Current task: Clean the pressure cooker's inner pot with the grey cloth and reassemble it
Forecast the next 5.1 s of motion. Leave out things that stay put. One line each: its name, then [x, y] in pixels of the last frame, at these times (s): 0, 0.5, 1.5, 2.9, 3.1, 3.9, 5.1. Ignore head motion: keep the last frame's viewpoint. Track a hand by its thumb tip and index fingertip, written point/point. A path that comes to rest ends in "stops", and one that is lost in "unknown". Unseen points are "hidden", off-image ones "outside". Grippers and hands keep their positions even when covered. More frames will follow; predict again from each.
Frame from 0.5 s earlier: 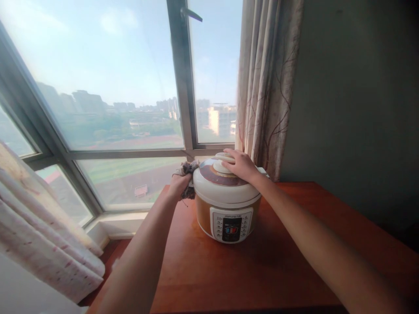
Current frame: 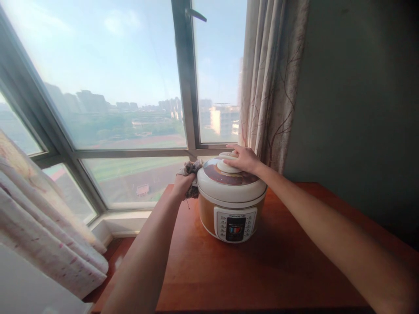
white and brown cooker lid: [231, 177] [241, 158] [325, 238] [311, 235] [312, 236] [307, 229] [300, 227]
right hand: [225, 162]/[227, 147] [239, 140]/[244, 125] [320, 211]/[330, 200] [301, 213]/[312, 206] [300, 213]/[310, 207] [300, 211]/[301, 202] [258, 177]/[258, 179]

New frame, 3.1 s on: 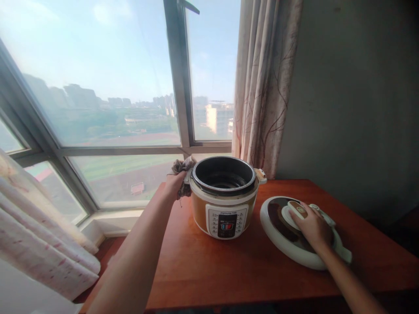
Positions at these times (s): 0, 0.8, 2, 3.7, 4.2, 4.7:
grey cloth: [183, 173] [183, 173] hidden [197, 136] [165, 121] [157, 220]
dark inner pot: [224, 175] [224, 175] [224, 175] [220, 153] [217, 143] [217, 242]
gold and white pressure cooker base: [224, 209] [224, 209] [224, 210] [222, 173] stops
right hand: [291, 209]/[300, 203] [290, 207]/[292, 198] [251, 174]/[251, 176] [244, 150]/[244, 153] [254, 137]/[252, 131] [258, 219]/[257, 203]

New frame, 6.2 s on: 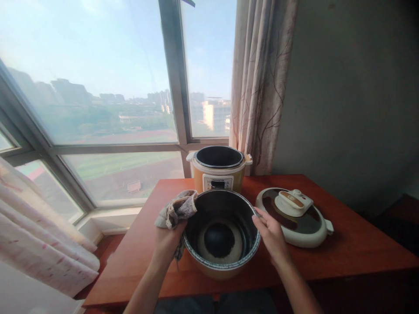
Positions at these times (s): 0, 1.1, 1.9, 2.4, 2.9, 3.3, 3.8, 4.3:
grey cloth: [177, 212] [181, 205] [175, 197] [219, 197] [250, 260] [234, 245] [234, 244] [243, 244]
dark inner pot: [221, 232] [222, 228] [223, 225] [224, 230] [220, 217] [219, 215] stops
left hand: [190, 214]/[188, 200] [191, 209]/[191, 195] [177, 193]/[172, 185] [222, 199]/[224, 192] [249, 291]/[263, 259] [248, 296]/[255, 293] [249, 290]/[260, 281] [234, 263]/[244, 243]
right hand: [253, 214]/[251, 208] [252, 209]/[252, 202] [252, 208]/[250, 201] [253, 207]/[249, 202] [253, 205]/[247, 204] [252, 207]/[245, 204] [260, 214]/[258, 221] [248, 206]/[250, 208]

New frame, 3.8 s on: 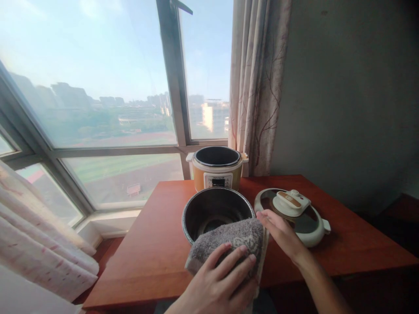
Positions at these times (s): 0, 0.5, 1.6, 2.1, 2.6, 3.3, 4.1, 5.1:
grey cloth: [232, 244] [240, 243] [228, 253] [225, 258] [242, 259] [221, 260] [225, 255] [219, 258]
dark inner pot: [217, 215] [217, 215] [218, 222] [221, 224] [222, 230] [217, 223] [215, 224] [217, 221]
left hand: [247, 289]/[258, 280] [231, 261]/[241, 242] [193, 230]/[193, 218] [194, 227]/[193, 204] [196, 217]/[202, 200] [197, 254]/[209, 251] [181, 224]/[188, 229] [193, 242]/[198, 249]
right hand: [258, 214]/[256, 221] [245, 206]/[247, 208] [228, 292]/[224, 249] [225, 275]/[230, 257] [247, 270]/[248, 260] [224, 274]/[226, 263] [229, 263]/[231, 254] [222, 266]/[226, 260]

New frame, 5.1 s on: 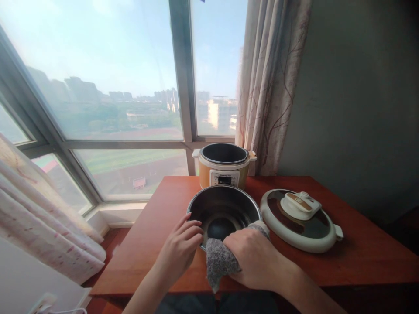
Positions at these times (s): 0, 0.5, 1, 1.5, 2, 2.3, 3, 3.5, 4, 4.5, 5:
grey cloth: [225, 257] [234, 257] [231, 256] [238, 254] [236, 256] [231, 258] [243, 250] [236, 258] stops
left hand: [198, 239]/[203, 247] [187, 225]/[197, 230] [214, 254]/[217, 250] [195, 231]/[201, 233] [221, 258]/[222, 252] [217, 250]/[212, 255] [190, 228]/[198, 225] [209, 252]/[220, 256] [195, 230]/[200, 244] [187, 223]/[198, 226] [210, 254]/[215, 264]
right hand: [228, 266]/[232, 259] [239, 265]/[238, 257] [234, 264]/[235, 258] [244, 261]/[245, 257] [239, 263]/[241, 257] [234, 268]/[237, 260] [246, 257]/[243, 248] [235, 265]/[236, 259] [241, 267]/[237, 254] [241, 265]/[236, 253] [240, 272]/[240, 259]

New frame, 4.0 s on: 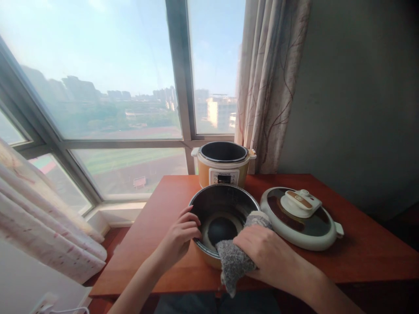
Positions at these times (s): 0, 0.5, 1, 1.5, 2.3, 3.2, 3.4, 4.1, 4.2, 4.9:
grey cloth: [236, 257] [236, 256] [234, 259] [238, 258] [237, 257] [239, 256] [231, 259] [244, 247] [251, 236] [240, 261]
left hand: [193, 229]/[199, 243] [186, 222]/[197, 225] [209, 253]/[214, 264] [197, 217]/[193, 233] [212, 254]/[218, 260] [187, 231]/[203, 228] [210, 259]/[222, 250] [196, 236]/[200, 250] [195, 233]/[198, 247] [213, 263]/[224, 264]
right hand: [241, 266]/[237, 253] [241, 264]/[235, 252] [239, 271]/[239, 258] [242, 265]/[246, 256] [240, 262]/[243, 257] [245, 262]/[245, 255] [235, 268]/[237, 260] [251, 257]/[248, 246] [256, 238]/[250, 234] [236, 276]/[245, 257]

